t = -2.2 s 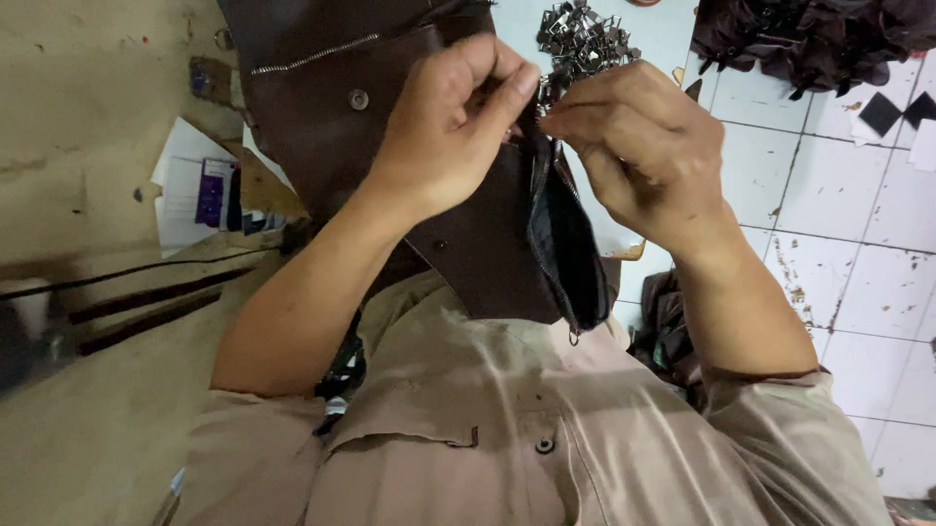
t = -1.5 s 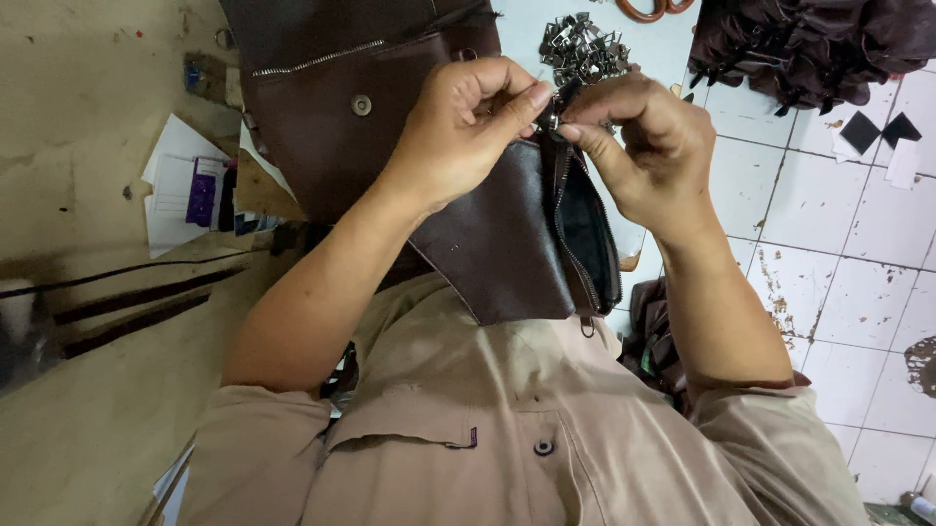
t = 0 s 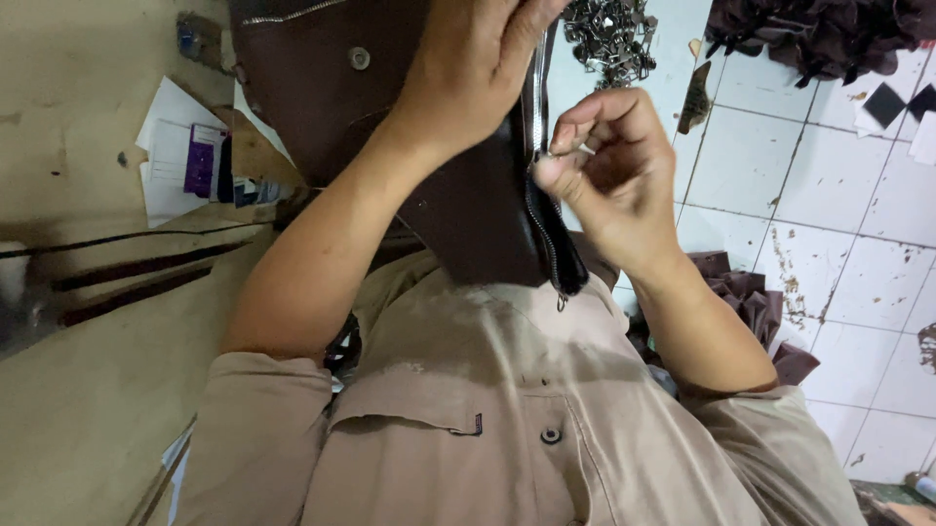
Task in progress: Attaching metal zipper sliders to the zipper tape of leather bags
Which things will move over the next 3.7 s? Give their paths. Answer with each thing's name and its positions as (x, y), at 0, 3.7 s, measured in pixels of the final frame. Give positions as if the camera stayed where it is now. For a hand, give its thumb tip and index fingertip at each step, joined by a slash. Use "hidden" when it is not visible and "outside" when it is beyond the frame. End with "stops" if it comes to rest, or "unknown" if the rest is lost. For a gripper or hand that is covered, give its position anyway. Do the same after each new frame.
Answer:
brown leather zip pouch: (497, 183) (521, 192)
metal zipper slider: (544, 156) (593, 230)
right hand: (536, 160)/(572, 121) (607, 217)/(604, 218)

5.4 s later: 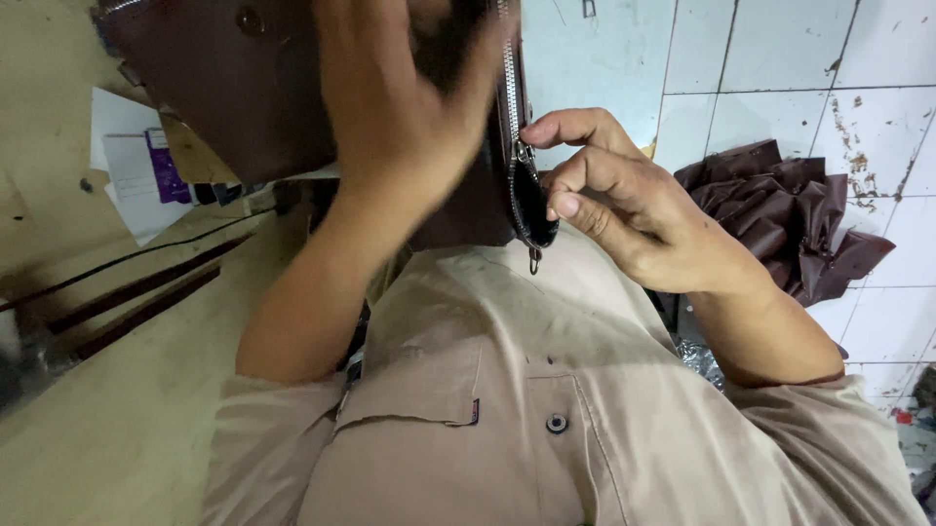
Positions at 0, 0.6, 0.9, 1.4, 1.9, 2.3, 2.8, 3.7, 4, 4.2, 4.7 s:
brown leather zip pouch: (483, 146) (414, 110) (419, 95) (414, 89) (413, 88) (433, 87) (449, 98) (457, 99) (458, 96) (460, 98) (459, 104)
orange-handled scissors: hidden hidden hidden hidden hidden (713, 290) (710, 287) (696, 285) (697, 283) (694, 283) (703, 290)
metal zipper slider: (525, 150) (493, 152) (520, 133) (526, 127) (533, 122) (543, 133) (554, 149) (557, 157) stops
right hand: (562, 200)/(553, 219) (561, 178)/(550, 199) (580, 154)/(569, 174) unknown

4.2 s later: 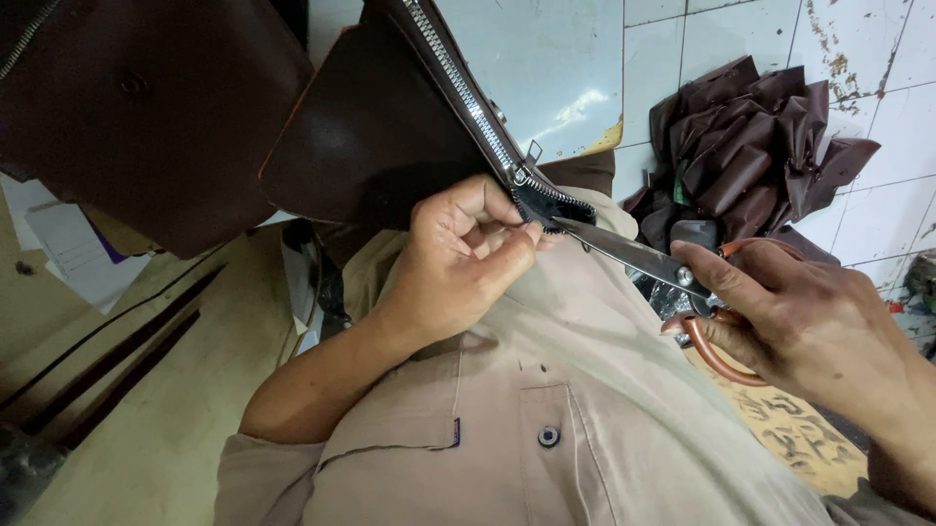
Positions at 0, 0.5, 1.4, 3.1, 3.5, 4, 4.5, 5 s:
brown leather zip pouch: (401, 129) (402, 134) (395, 139) (338, 158) (416, 202) (414, 176) (414, 184) (348, 127)
orange-handled scissors: (687, 281) (698, 287) (706, 170) outside hidden hidden hidden hidden
metal zipper slider: (522, 172) (524, 176) (525, 175) (463, 215) (471, 199) (484, 172) (486, 198) (476, 204)
left hand: (539, 231)/(517, 239) (541, 234)/(518, 238) (542, 236)/(522, 240) (472, 280)/(447, 282) (386, 54)/(326, 40) unknown
right hand: (704, 318)/(686, 243) (736, 329)/(690, 259) (595, 237)/(669, 171) outside (481, 229)/(450, 173) (504, 163)/(493, 165) (505, 184)/(503, 190) (487, 198)/(469, 182)

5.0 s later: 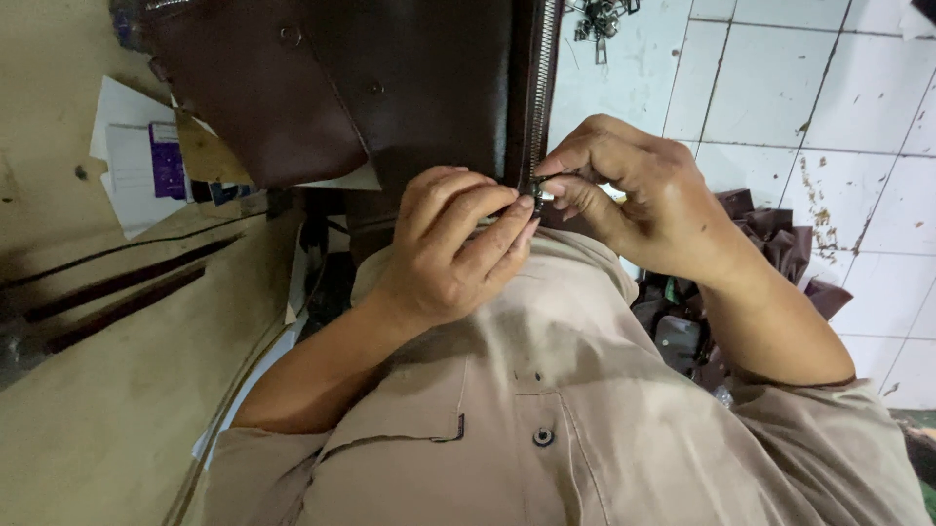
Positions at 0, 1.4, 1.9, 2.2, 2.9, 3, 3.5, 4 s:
brown leather zip pouch: (461, 102) (423, 115) (422, 114) (421, 114) (425, 72) (422, 66) (428, 100) (407, 90)
metal zipper slider: (541, 191) (506, 196) (509, 204) (512, 204) (496, 196) (496, 196) (506, 185) (490, 195)
left hand: (532, 217)/(527, 207) (500, 214)/(487, 204) (507, 220)/(495, 211) (507, 220)/(494, 208) (528, 103)/(477, 134) (524, 99)/(476, 126) (507, 209)/(483, 190) (492, 199)/(462, 166)
right hand: (553, 187)/(540, 173) (525, 177)/(522, 178) (528, 192)/(528, 191) (516, 186)/(519, 189) (511, 190)/(514, 193) (513, 193)/(516, 196) (529, 154)/(538, 160) (497, 176)/(500, 181)

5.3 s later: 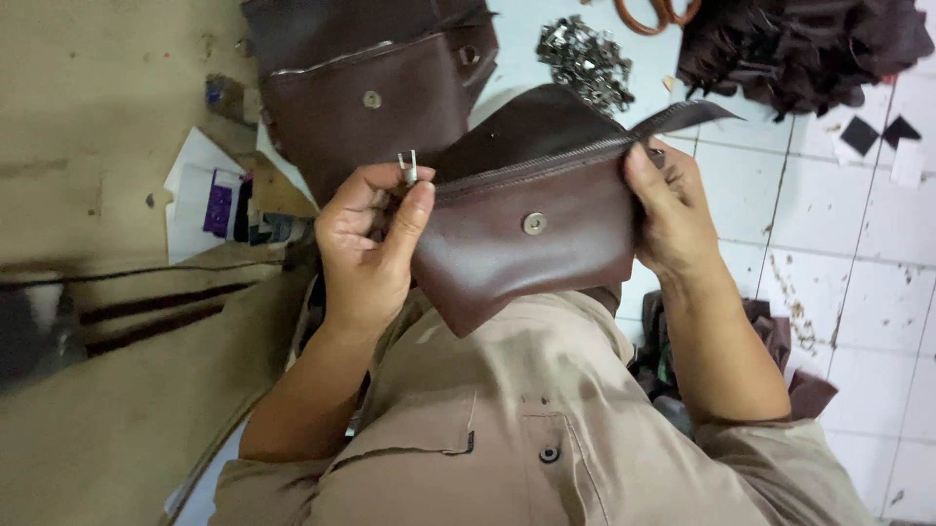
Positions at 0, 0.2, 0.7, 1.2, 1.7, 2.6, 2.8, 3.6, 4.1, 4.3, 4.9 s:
brown leather zip pouch: (529, 216) (541, 216) (619, 246) (705, 321) (811, 451) hidden hidden hidden hidden hidden hidden
brown leather zip pouch: (366, 95) (366, 95) (366, 95) (366, 95) (366, 95) (364, 96) (369, 90) (397, 109) (446, 142) (424, 140) (440, 208)
metal zipper slider: (409, 169) (426, 171) (544, 170) (684, 245) hidden hidden hidden hidden hidden hidden hidden
left hand: (424, 189)/(427, 177) (434, 191)/(421, 164) (574, 311)/(566, 228) (655, 345)/(661, 297) (613, 341)/(627, 317) (294, 66)/(231, 52) (294, 71)/(247, 75) (368, 182)/(348, 177) (430, 283)/(409, 226) (415, 280)/(387, 209) (457, 150)/(441, 85)
right hand: (634, 140)/(607, 155) (659, 163)/(641, 167) (762, 243)/(733, 256) (793, 359)/(775, 344) (860, 510)/(848, 522) (725, 245)/(720, 242) (652, 200)/(647, 198) (485, 87)/(489, 66) (508, 103)/(546, 42) (520, 101)/(528, 70) (518, 145)/(497, 99)

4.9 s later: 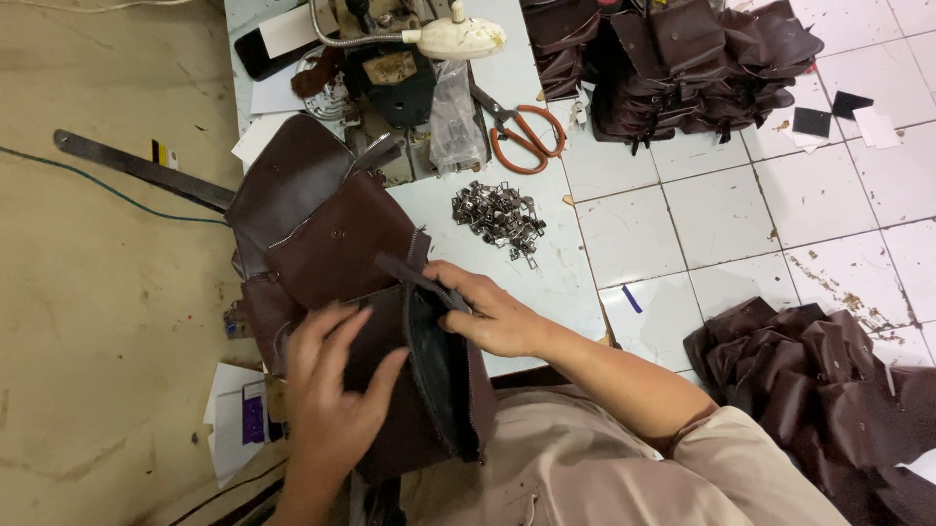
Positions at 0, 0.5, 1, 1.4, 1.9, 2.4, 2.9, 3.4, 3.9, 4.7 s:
brown leather zip pouch: (417, 377) (431, 374) (477, 376) (541, 394) (556, 391) (526, 396) (500, 401) (493, 396) (507, 395) (489, 369)
left hand: (398, 351)/(368, 313) (419, 278)/(409, 293) (419, 277)/(417, 293) (409, 298)/(407, 313) (420, 300)/(417, 294) (393, 299)/(389, 320) (379, 307)/(369, 328) (372, 298)/(358, 266) (384, 288)/(384, 293) (356, 292)/(352, 301)
right hand: (450, 320)/(421, 293) (438, 295)/(410, 277) (438, 287)/(429, 272) (456, 303)/(451, 296) (466, 300)/(466, 294) (440, 295)/(436, 286) (419, 291)/(416, 287) (421, 286)/(421, 284) (422, 277)/(432, 282) (510, 256)/(510, 242)

